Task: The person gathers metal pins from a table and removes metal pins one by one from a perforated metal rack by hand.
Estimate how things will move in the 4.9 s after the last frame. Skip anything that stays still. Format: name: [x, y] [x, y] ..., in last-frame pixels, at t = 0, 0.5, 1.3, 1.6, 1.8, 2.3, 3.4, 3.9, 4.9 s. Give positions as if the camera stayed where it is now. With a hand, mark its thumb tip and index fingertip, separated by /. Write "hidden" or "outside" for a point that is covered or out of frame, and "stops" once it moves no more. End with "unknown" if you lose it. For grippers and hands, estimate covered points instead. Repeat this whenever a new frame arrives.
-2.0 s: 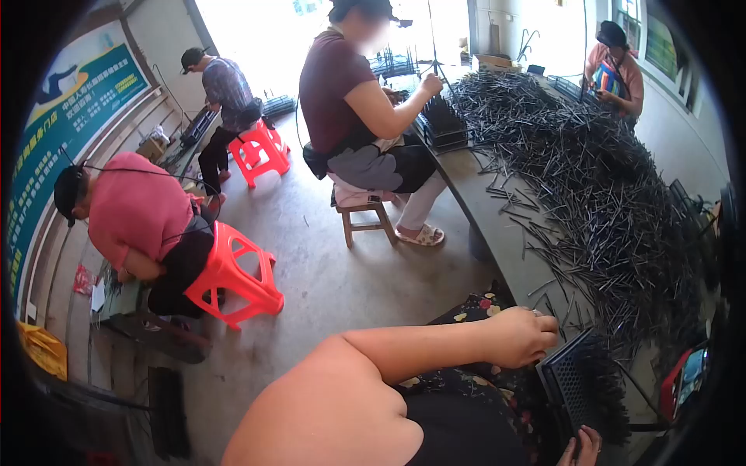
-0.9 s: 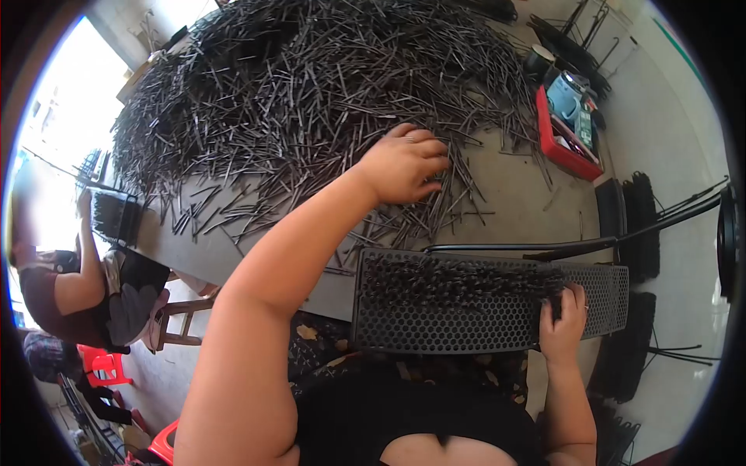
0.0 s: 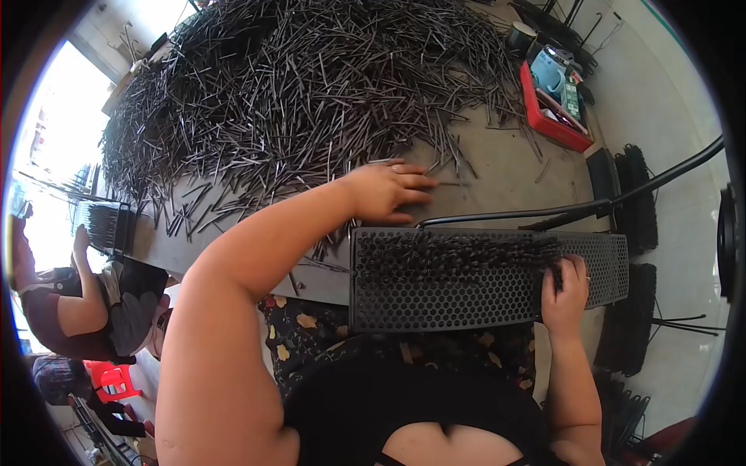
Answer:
left hand: [408, 215]/[428, 197] [303, 183]/[317, 171] [264, 401]/[260, 393] [237, 364]/[232, 356] [233, 354]/[227, 347] [225, 352]/[219, 348] [214, 348]/[208, 350] [282, 198]/[250, 159] [261, 181]/[257, 164]

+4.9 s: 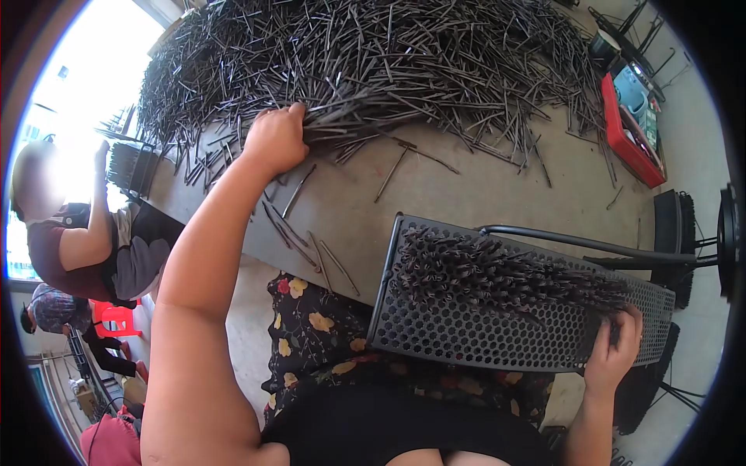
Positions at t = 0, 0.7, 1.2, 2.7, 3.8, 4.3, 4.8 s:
bundle of dark metal pins: [326, 116] [279, 94] [269, 132] [256, 67] [384, 452] [412, 424] [408, 434]
dark metal pin: hidden hidden hidden hidden hidden [588, 334] [597, 349]
left hand: [298, 137]/[297, 117] [250, 117]/[260, 95] [266, 184]/[255, 111] [267, 43]/[267, 39] [403, 454]/[413, 434] [427, 439]/[440, 415] [423, 445]/[435, 423]
right hand: [610, 324]/[615, 317] [617, 322]/[623, 315] [618, 322]/[638, 307] [622, 328]/[628, 320] outside [582, 331]/[605, 332] [591, 344]/[609, 349]

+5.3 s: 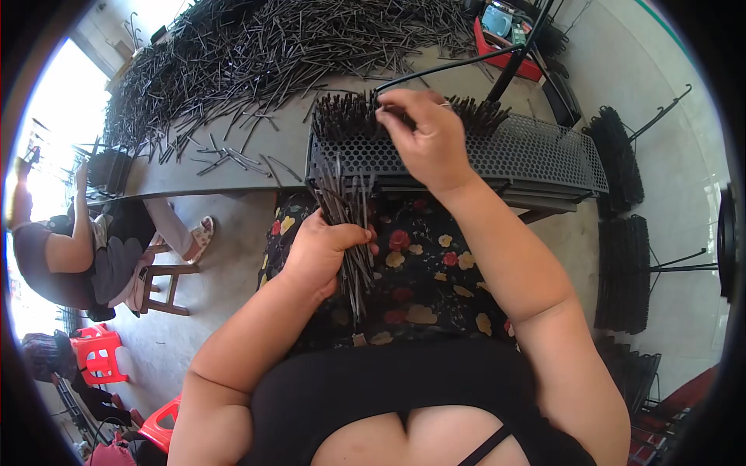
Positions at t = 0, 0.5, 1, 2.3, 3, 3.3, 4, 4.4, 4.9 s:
bundle of dark metal pins: [350, 231] [341, 227] [341, 227] hidden [337, 235] [335, 226] stops
dark metal pin: [380, 111] [343, 125] hidden hidden hidden hidden hidden hidden hidden
dark metal pin: hidden hidden hidden hidden hidden [347, 144] [365, 117] [363, 105] hidden
right hand: [385, 114]/[386, 99] [354, 127]/[346, 118] [473, 232]/[503, 105] [526, 327]/[571, 190] [321, 198]/[307, 149] [356, 117]/[354, 107] [369, 109]/[365, 95] [364, 107]/[358, 86] [357, 139]/[351, 124]

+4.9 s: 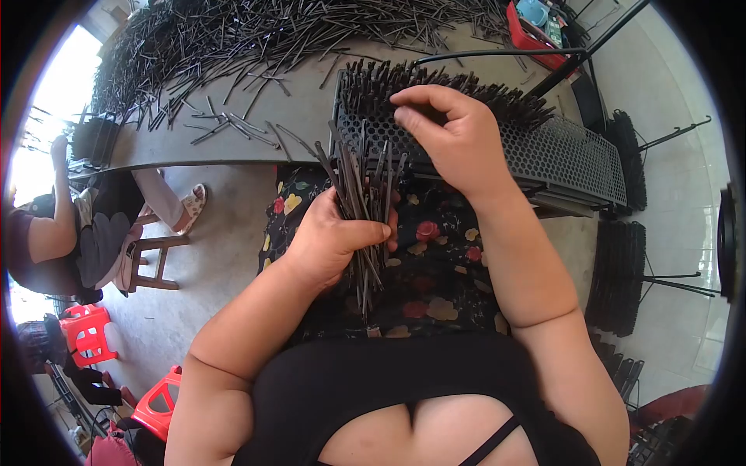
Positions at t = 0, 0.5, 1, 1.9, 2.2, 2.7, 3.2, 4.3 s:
dark metal pin: hidden hidden hidden [395, 176] [450, 97] hidden hidden hidden
dark metal pin: hidden hidden hidden hidden hidden [396, 182] [473, 103] [455, 100]
right hand: [401, 114]/[396, 96] [438, 88]/[445, 73] [447, 85]/[450, 70] [389, 168]/[384, 158] [454, 80]/[470, 69] [407, 152]/[407, 125] [490, 91]/[496, 73] [460, 94]/[458, 76]

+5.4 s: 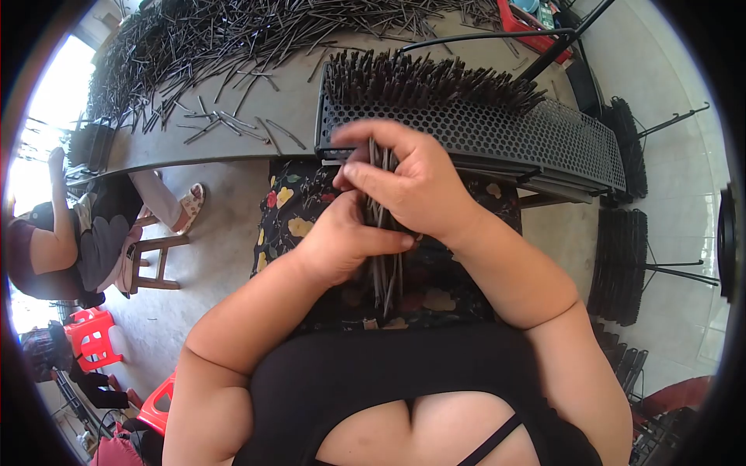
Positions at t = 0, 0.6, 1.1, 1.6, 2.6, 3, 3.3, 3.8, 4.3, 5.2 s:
bundle of dark metal pins: [382, 226] [381, 254] [384, 246] [362, 225] [384, 227] [381, 218] [381, 220] [380, 221] [379, 222] [391, 228]
dark metal pin: hidden hidden hidden hidden [461, 78] [443, 85] hidden hidden hidden hidden
left hand: [404, 238]/[408, 201] [397, 267]/[425, 241] [400, 269]/[420, 237] [385, 233]/[377, 198] [405, 253]/[404, 220] [402, 247]/[398, 214] [403, 246]/[398, 213] [401, 245]/[397, 211] [403, 245]/[395, 212] [409, 252]/[403, 223]
right hand: [348, 176]/[342, 136] [358, 216]/[340, 187] [392, 123]/[385, 122] [389, 196]/[373, 181] [454, 84]/[462, 57] [450, 90]/[446, 77] [445, 95]/[439, 83] [435, 79]/[440, 66] [437, 120]/[444, 107] [489, 80]/[494, 76]

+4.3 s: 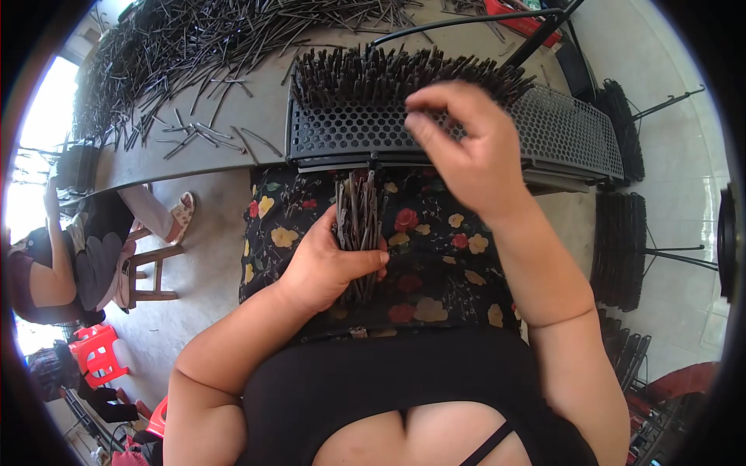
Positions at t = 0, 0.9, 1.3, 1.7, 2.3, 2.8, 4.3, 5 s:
bundle of dark metal pins: [359, 233] [372, 238] [370, 238] [379, 304] [415, 359] [392, 239] [295, 213] [290, 207]
left hand: [385, 257]/[376, 221] [392, 264]/[385, 232] [394, 273]/[388, 227] [402, 325]/[413, 287] [422, 385]/[439, 335] [401, 299]/[418, 258] [327, 238]/[328, 212] [322, 228]/[324, 204]
right hand: [412, 121]/[419, 106] [470, 71]/[476, 67] [372, 194]/[363, 123] [358, 281]/[352, 263] [405, 390]/[410, 370] [367, 241]/[382, 205] [331, 207]/[322, 178] [336, 178]/[330, 166]

